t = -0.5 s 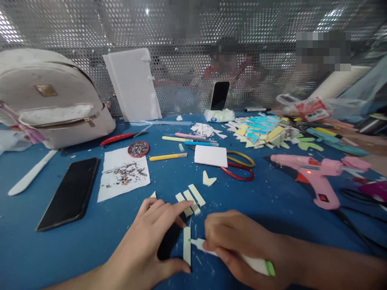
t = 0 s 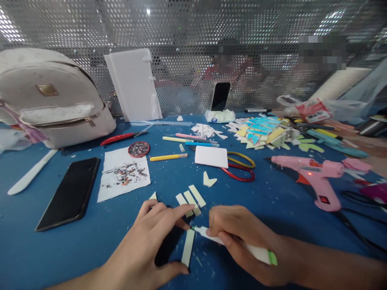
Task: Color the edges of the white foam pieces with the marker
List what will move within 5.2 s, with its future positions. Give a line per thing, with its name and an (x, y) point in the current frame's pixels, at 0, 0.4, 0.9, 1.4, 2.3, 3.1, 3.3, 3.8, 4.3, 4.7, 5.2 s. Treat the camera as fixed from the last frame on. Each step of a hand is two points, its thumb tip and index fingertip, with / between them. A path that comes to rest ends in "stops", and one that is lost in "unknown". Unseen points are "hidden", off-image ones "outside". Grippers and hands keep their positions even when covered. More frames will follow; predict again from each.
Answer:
white marker with green end: (235, 244) (242, 232) (232, 240) (227, 249) (228, 251) (225, 232) (225, 232) (232, 228) (233, 225) (245, 219) (255, 242)
pale rectangular foam strip: (188, 247) (189, 237) (189, 246) (189, 255) (189, 255) (188, 255) (188, 255) (176, 208) stops
pale triangular foam piece: (154, 197) (154, 197) (154, 197) (154, 197) (154, 197) (154, 197) (154, 197) (158, 202) (162, 209) (197, 257) (198, 256)
left hand: (181, 262)/(194, 206) (166, 235)/(195, 210) (171, 231)/(189, 205) (171, 230)/(193, 207) (172, 229)/(193, 206) (184, 267)/(189, 200) (183, 268)/(190, 203) (182, 219)/(175, 168) (161, 210)/(162, 175) (193, 268)/(203, 225) (186, 273)/(194, 271)
right hand: (220, 232)/(221, 246) (232, 217)/(224, 232) (222, 233)/(218, 248) (216, 257)/(210, 259) (213, 252)/(214, 261) (209, 225)/(214, 238) (211, 225)/(216, 239) (218, 216)/(215, 233) (224, 212)/(212, 225) (230, 207)/(208, 206) (209, 225)/(225, 244)

